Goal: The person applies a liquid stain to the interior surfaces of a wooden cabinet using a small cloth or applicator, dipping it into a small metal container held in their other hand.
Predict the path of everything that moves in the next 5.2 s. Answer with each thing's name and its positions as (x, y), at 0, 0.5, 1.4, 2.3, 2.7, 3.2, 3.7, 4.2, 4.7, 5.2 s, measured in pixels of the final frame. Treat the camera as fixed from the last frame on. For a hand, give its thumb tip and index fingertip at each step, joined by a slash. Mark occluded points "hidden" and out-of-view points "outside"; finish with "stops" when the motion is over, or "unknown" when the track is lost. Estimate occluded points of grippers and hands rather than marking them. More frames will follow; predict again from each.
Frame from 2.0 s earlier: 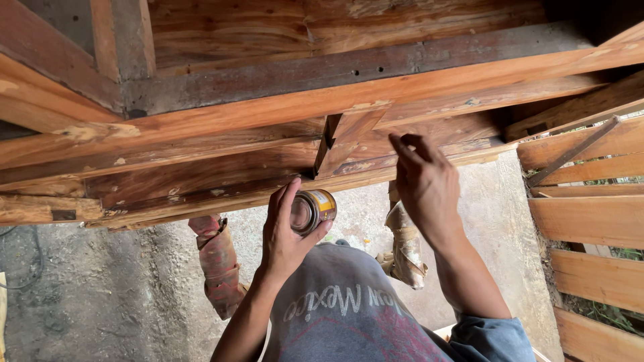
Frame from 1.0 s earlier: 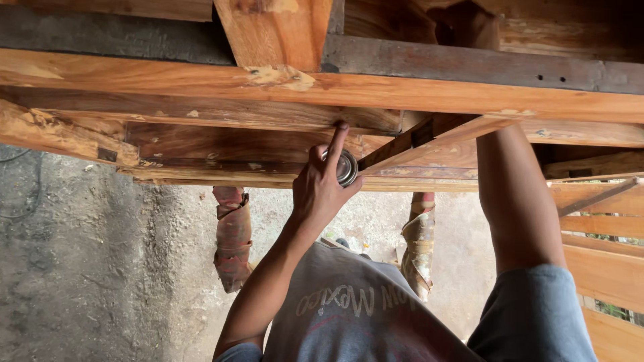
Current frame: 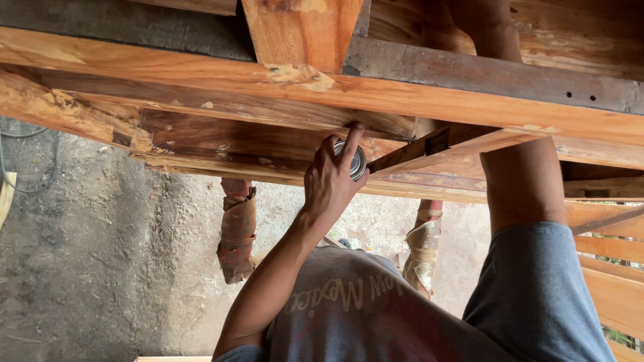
small metal can with yellow label: (353, 163) (354, 160) (352, 163) (352, 159) (339, 152) (348, 232) (302, 278) (214, 319) (163, 336) (130, 321)
round metal can lid: (351, 162) (352, 159) (350, 162) (349, 158) (338, 150) (344, 219) (295, 276) (208, 321) (149, 337) (114, 322)
small knife with dark handle: hidden hidden hidden hidden (490, 184) (444, 251) (368, 281) (273, 305) (216, 317) (210, 243)
left hand: (365, 171)/(355, 124) (367, 171)/(355, 123) (366, 170)/(351, 122) (363, 165)/(352, 121) (357, 157)/(339, 109) (360, 233)/(333, 207) (319, 284)/(281, 263) (230, 323)/(194, 307) (173, 343)/(142, 319) (141, 332)/(115, 303)
right hand: (464, 3)/outside outside (468, 0)/outside (478, 16)/(477, 12) (500, 188)/(494, 178) (446, 256)/(441, 247) (374, 291)/(366, 271) (278, 319)/(274, 296) (213, 331)/(216, 312) (211, 257)/(211, 239)

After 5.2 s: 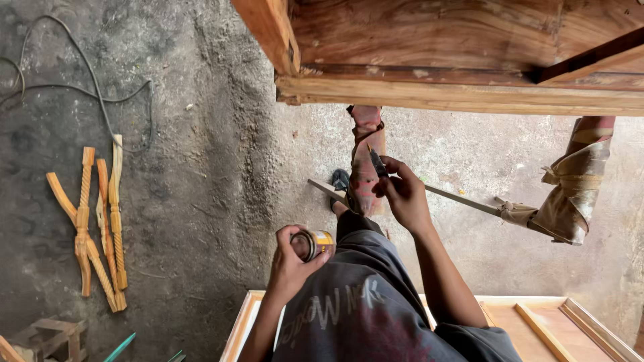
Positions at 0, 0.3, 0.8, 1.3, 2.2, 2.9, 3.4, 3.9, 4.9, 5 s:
small metal can with yellow label: (315, 244) (296, 216) (302, 189) (300, 189) (297, 189) (302, 188) (305, 185) stops
round metal can lid: (301, 245) (281, 218) (291, 190) (290, 189) (288, 190) (295, 188) stops
small knife with dark handle: (379, 166) (370, 134) (356, 90) (366, 85) (376, 90) (379, 74) (381, 68) (381, 72) (389, 76) (386, 76)
left hand: (327, 254)/(297, 228) (306, 228)/(277, 200) (310, 206)/(289, 168) (309, 205)/(288, 168) (307, 206)/(285, 168) (312, 205)/(292, 168) stops
right hand: (383, 179)/(379, 162) (370, 141)/(371, 127) (361, 106)/(354, 86) (362, 92)/(352, 73) (370, 93)/(357, 77) (366, 80)/(355, 71) (368, 72)/(359, 68) (364, 79)/(356, 73) (373, 82)/(365, 78) (372, 83)/(363, 76)

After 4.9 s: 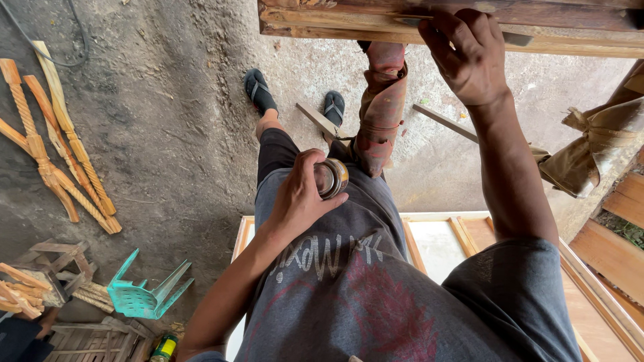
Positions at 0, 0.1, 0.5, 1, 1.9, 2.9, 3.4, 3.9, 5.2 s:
small metal can with yellow label: (334, 177) (335, 177) (333, 175) (335, 175) (335, 174) (338, 174) (344, 174) (348, 176) (528, 267)
round metal can lid: (324, 178) (325, 178) (324, 176) (327, 176) (327, 175) (330, 175) (334, 173) (331, 170) (586, 294)
small knife with dark handle: (458, 30) (454, 29) (472, 18) (420, 43) (380, 42) (470, 18) (422, 38) (401, 123) (537, 278)
left hand: (343, 196)/(320, 156) (345, 196)/(321, 156) (343, 194)/(321, 153) (346, 194)/(324, 153) (345, 193)/(323, 153) (348, 193)/(327, 152) (352, 190)/(334, 147) (351, 192)/(333, 152) (585, 322)/(592, 274)
right hand: (431, 34)/(422, 29) (428, 36)/(419, 26) (441, 20)/(435, 25) (416, 54)/(403, 25) (376, 60)/(381, 28) (413, 37)/(402, 25) (399, 48)/(389, 23) (400, 128)/(402, 117) (529, 295)/(529, 258)

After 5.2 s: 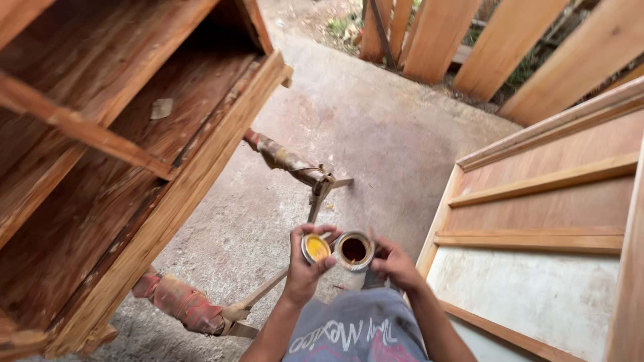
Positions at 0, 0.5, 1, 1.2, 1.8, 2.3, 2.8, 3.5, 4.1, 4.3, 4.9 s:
small metal can with yellow label: (354, 251) (430, 189) (426, 117) (389, 87) (370, 60) (334, 62) (332, 54) (320, 59) (319, 67) (319, 71) (324, 71)
round metal can lid: (316, 249) (413, 186) (409, 114) (376, 95) (367, 68) (340, 71) (337, 64) (325, 71) (329, 77) (335, 79) (326, 79)
small knife with dark handle: (374, 244) (451, 197) (452, 127) (430, 95) (379, 56) (382, 54) (367, 40) (353, 51) (346, 38) (336, 42) (346, 63)
left hand: (335, 264)/(317, 231) (437, 203)/(421, 168) (434, 120)/(417, 98) (403, 95)/(380, 80) (381, 69)/(357, 50) (352, 63)/(322, 61) (346, 60)/(319, 49) (336, 67)/(308, 54) (332, 79)/(311, 59) (333, 83)/(316, 58) (337, 84)/(327, 58)
right hand: (373, 266)/(362, 240) (435, 212)/(437, 189) (439, 137)/(439, 129) (429, 100)/(426, 90) (394, 60)/(378, 53) (395, 53)/(381, 56) (381, 37)/(368, 36) (360, 49)/(365, 59) (360, 33)/(349, 30) (352, 35)/(337, 36) (351, 54)/(356, 62)

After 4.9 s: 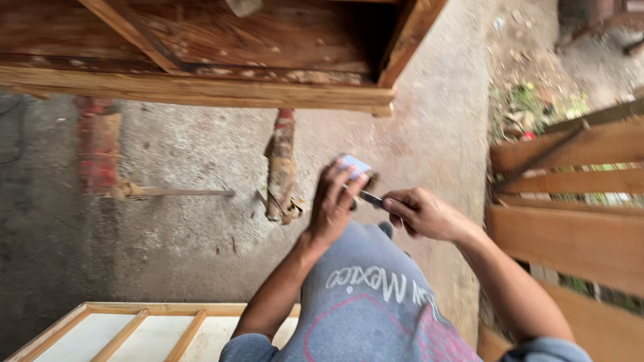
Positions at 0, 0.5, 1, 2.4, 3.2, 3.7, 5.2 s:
small metal can with yellow label: (355, 174) (351, 160) (422, 196) (243, 180) (196, 182) (198, 189) (184, 265)
round metal can lid: (340, 185) (335, 177) (404, 202) (240, 184) (192, 188) (195, 194) (172, 270)
small knife with dark handle: (376, 201) (433, 168) (434, 165) (247, 155) (200, 154) (203, 163) (206, 240)
left hand: (353, 195)/(364, 176) (367, 183)/(334, 146) (431, 226)/(413, 173) (345, 203)/(340, 169) (327, 205)/(327, 174) (313, 219)/(311, 191) (184, 295)/(176, 254)
right hand: (387, 204)/(387, 211) (435, 182)/(428, 186) (438, 185)/(422, 174) (243, 180)/(254, 159) (192, 185)/(202, 165) (194, 195)/(209, 168) (186, 283)/(214, 233)

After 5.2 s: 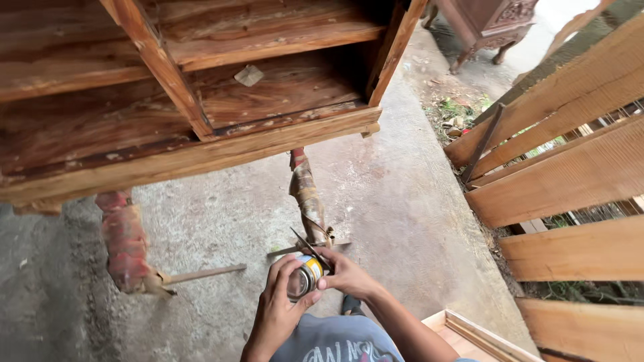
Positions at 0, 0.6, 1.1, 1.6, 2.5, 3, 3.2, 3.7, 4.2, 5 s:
small metal can with yellow label: (306, 274) (300, 244) (308, 181) (302, 172) (292, 143) (287, 141) (276, 140) (258, 139) (258, 139) (250, 139)
round metal can lid: (297, 283) (294, 246) (293, 185) (269, 147) (276, 145) (273, 149) (261, 150) (247, 149) (248, 149) (236, 149)
small knife with dark handle: (312, 249) (315, 233) (327, 164) (330, 163) (355, 157) (337, 146) (320, 141) (272, 136) (271, 138) (307, 71)
left hand: (321, 294)/(301, 261) (301, 262)/(296, 225) (310, 200)/(296, 168) (266, 144)/(278, 129) (303, 160)/(286, 125) (298, 159)/(276, 123) (288, 157)/(264, 122) (271, 154)/(246, 121) (269, 158)/(245, 121) (264, 152)/(236, 127)
right hand: (319, 283)/(308, 250) (307, 254)/(313, 238) (316, 191)/(316, 167) (319, 172)/(316, 163) (345, 171)/(351, 153) (339, 154)/(343, 135) (328, 151)/(320, 135) (291, 148)/(284, 132) (282, 148)/(281, 140) (309, 84)/(309, 71)

